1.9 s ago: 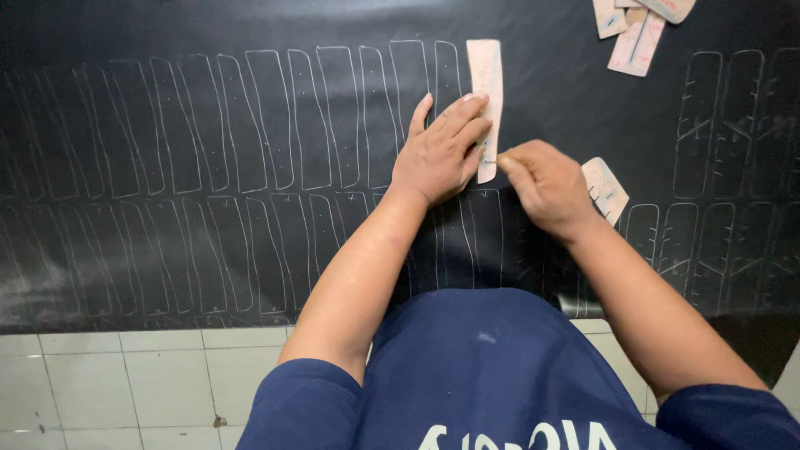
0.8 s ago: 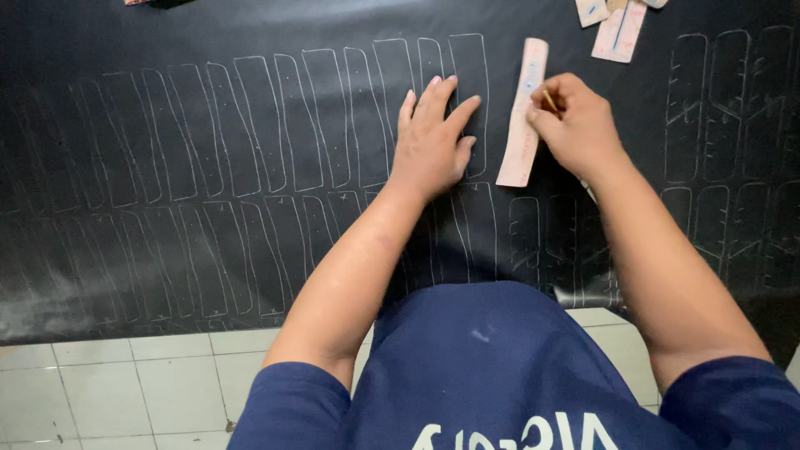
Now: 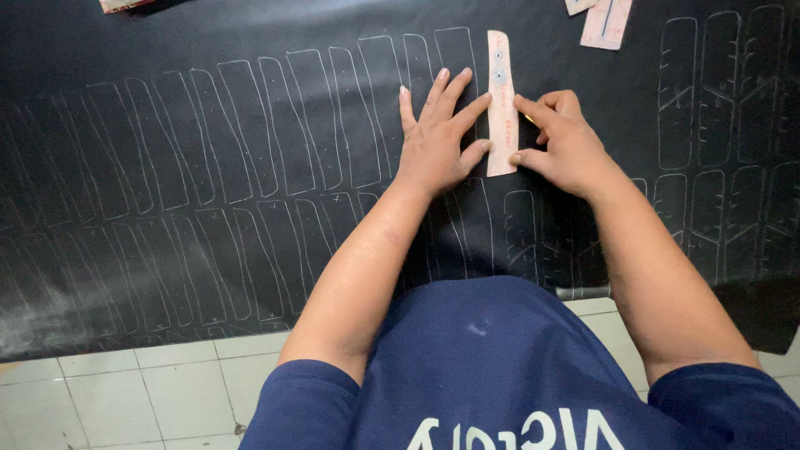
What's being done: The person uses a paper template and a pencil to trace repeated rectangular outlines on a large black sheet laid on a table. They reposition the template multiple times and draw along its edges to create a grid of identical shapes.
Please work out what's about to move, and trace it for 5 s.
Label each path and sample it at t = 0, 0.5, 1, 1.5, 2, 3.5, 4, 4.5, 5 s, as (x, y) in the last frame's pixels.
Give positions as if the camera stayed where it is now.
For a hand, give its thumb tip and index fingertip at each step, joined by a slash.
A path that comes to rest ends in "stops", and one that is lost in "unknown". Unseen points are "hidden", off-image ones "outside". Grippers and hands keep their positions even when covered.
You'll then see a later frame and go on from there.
thin yellow pencil: (529, 117) (525, 116) (528, 118) (527, 117) (522, 102) (522, 99) (525, 168) (503, 156) (527, 59)
left hand: (484, 147)/(488, 98) (471, 126)/(487, 94) (484, 147)/(486, 97) (486, 149)/(487, 93) (502, 154)/(503, 134) (499, 146)/(505, 134) (489, 146)/(502, 111) (474, 122)/(497, 118) (498, 139)/(492, 116)
right hand: (515, 162)/(517, 101) (518, 159)/(514, 96) (519, 162)/(513, 96) (519, 159)/(513, 96) (522, 100)/(518, 94) (528, 93)/(531, 91) (530, 171)/(530, 167) (499, 158)/(501, 155) (524, 60)/(522, 53)

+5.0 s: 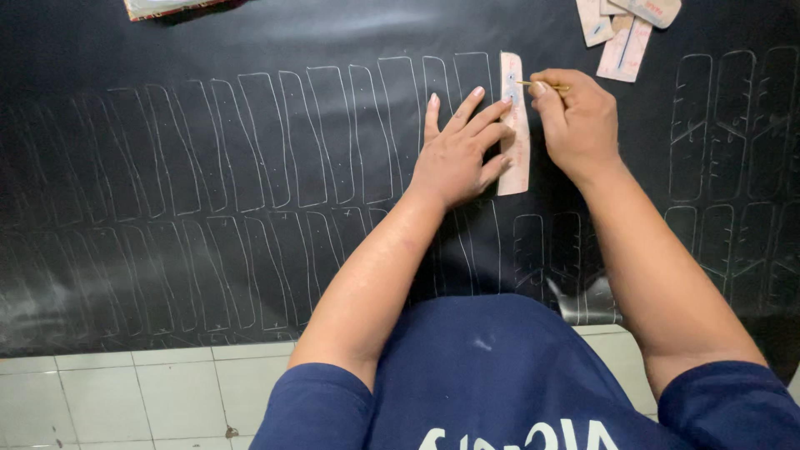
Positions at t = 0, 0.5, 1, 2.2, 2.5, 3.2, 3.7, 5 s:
long pale pink paper template: (516, 122) (517, 123) (516, 122) (522, 104) (524, 112) (545, 120) (540, 118) (539, 120)
thin yellow pencil: (542, 85) (542, 91) (574, 103) (568, 112) (567, 114) (583, 85) (570, 132) (563, 136)
left hand: (509, 160)/(505, 137) (507, 161)/(508, 138) (507, 156)/(502, 113) (463, 192)/(465, 161) (463, 193)/(466, 162) (462, 203)/(464, 173) (527, 179)/(525, 117) (530, 176)/(527, 115)
right hand: (539, 85)/(537, 79) (536, 88)/(532, 90) (566, 105)/(557, 107) (511, 142)/(558, 96) (530, 126)/(551, 120) (554, 97)/(572, 77) (552, 165)/(559, 121) (548, 167)/(557, 120)

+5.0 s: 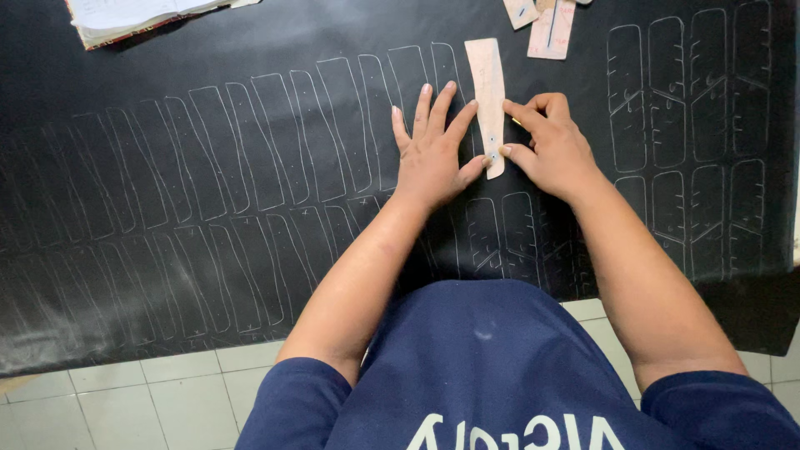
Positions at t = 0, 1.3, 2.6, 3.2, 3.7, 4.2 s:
thin yellow pencil: (516, 120) (474, 27) (531, 146) (509, 181) (509, 140) (514, 145)
left hand: (487, 162)/(476, 103) (506, 160)/(502, 154) (493, 155)/(502, 133) (491, 157)/(496, 128) (466, 133)/(493, 130) (459, 133)/(495, 127)
right hand: (506, 152)/(508, 105) (463, 25)/(467, 22) (523, 149)/(523, 145) (504, 186)/(504, 179) (500, 141)/(497, 136) (510, 149)/(507, 143)

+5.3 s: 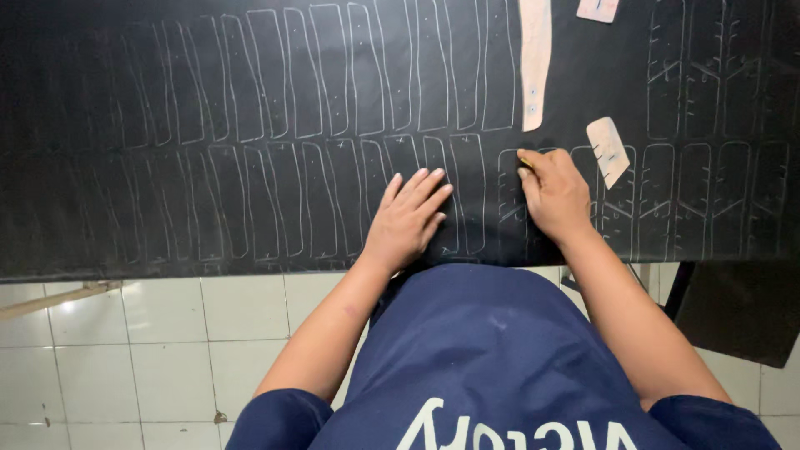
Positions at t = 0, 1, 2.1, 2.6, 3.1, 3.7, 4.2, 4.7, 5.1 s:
thin yellow pencil: (526, 161) (462, 184) (490, 171) (487, 175) (480, 178) (467, 180) (458, 182) (401, 223) (392, 212)
left hand: (442, 216)/(449, 185) (262, 218)/(252, 197) (139, 192)/(127, 175) (181, 193)/(169, 172) (226, 189)/(216, 169) (289, 192)/(284, 169) (336, 196)/(336, 171) (351, 197)/(355, 174) (347, 197)/(351, 175)
right hand: (523, 172)/(522, 156) (453, 192)/(463, 168) (481, 184)/(485, 170) (477, 186)/(482, 174) (471, 185)/(475, 175) (460, 184)/(466, 173) (445, 193)/(457, 173) (397, 232)/(399, 216) (390, 227)/(391, 202)

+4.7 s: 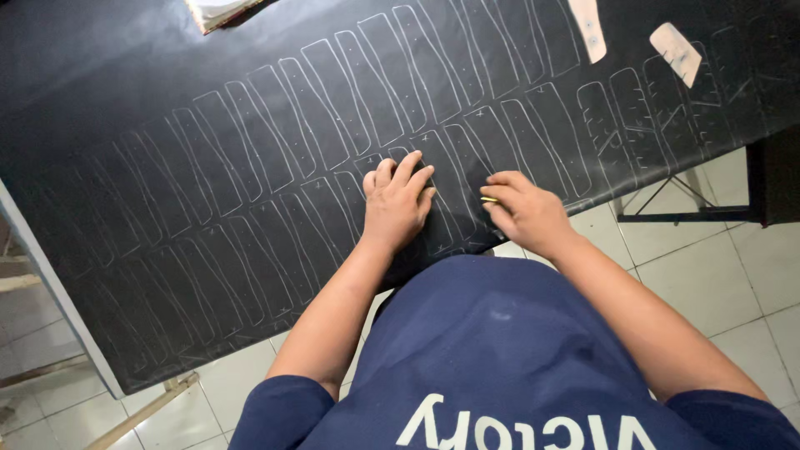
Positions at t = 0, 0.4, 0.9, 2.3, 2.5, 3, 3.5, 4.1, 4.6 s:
thin yellow pencil: (490, 199) (477, 192) (529, 161) (220, 197) (158, 224) (144, 224) (136, 162) (113, 125) (159, 152)
left hand: (432, 192)/(430, 169) (427, 194)/(425, 171) (427, 195)/(427, 172) (181, 245)/(135, 254) (186, 245)/(138, 255) (189, 249)/(145, 255) (183, 249)/(144, 257) stops
right hand: (489, 208)/(485, 192) (480, 207)/(473, 183) (527, 178)/(526, 154) (214, 212)/(219, 211) (157, 234)/(155, 230) (144, 238)/(142, 234) (128, 178)/(121, 179) (101, 137)/(97, 135) (154, 164)/(150, 164)

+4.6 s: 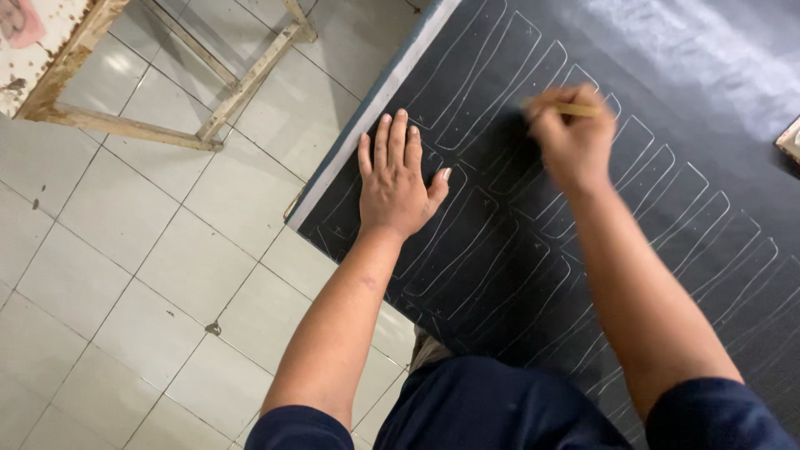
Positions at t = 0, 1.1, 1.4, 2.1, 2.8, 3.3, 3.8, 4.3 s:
thin yellow pencil: (566, 109) (629, 111) (619, 98) (555, 223) (665, 177) (663, 159) (615, 261) (588, 270)
left hand: (444, 170)/(409, 127) (441, 167)/(407, 125) (437, 167)/(405, 125) (433, 162)/(400, 118) (430, 161)/(396, 118) (428, 161)/(395, 117) (424, 157)/(392, 115) (419, 154)/(388, 112)
right hand: (543, 104)/(545, 103) (604, 92)/(613, 93) (596, 75)/(603, 79) (539, 217)/(542, 213) (649, 146)/(654, 151) (644, 126)/(648, 132) (594, 248)/(598, 246) (574, 261)/(576, 257)

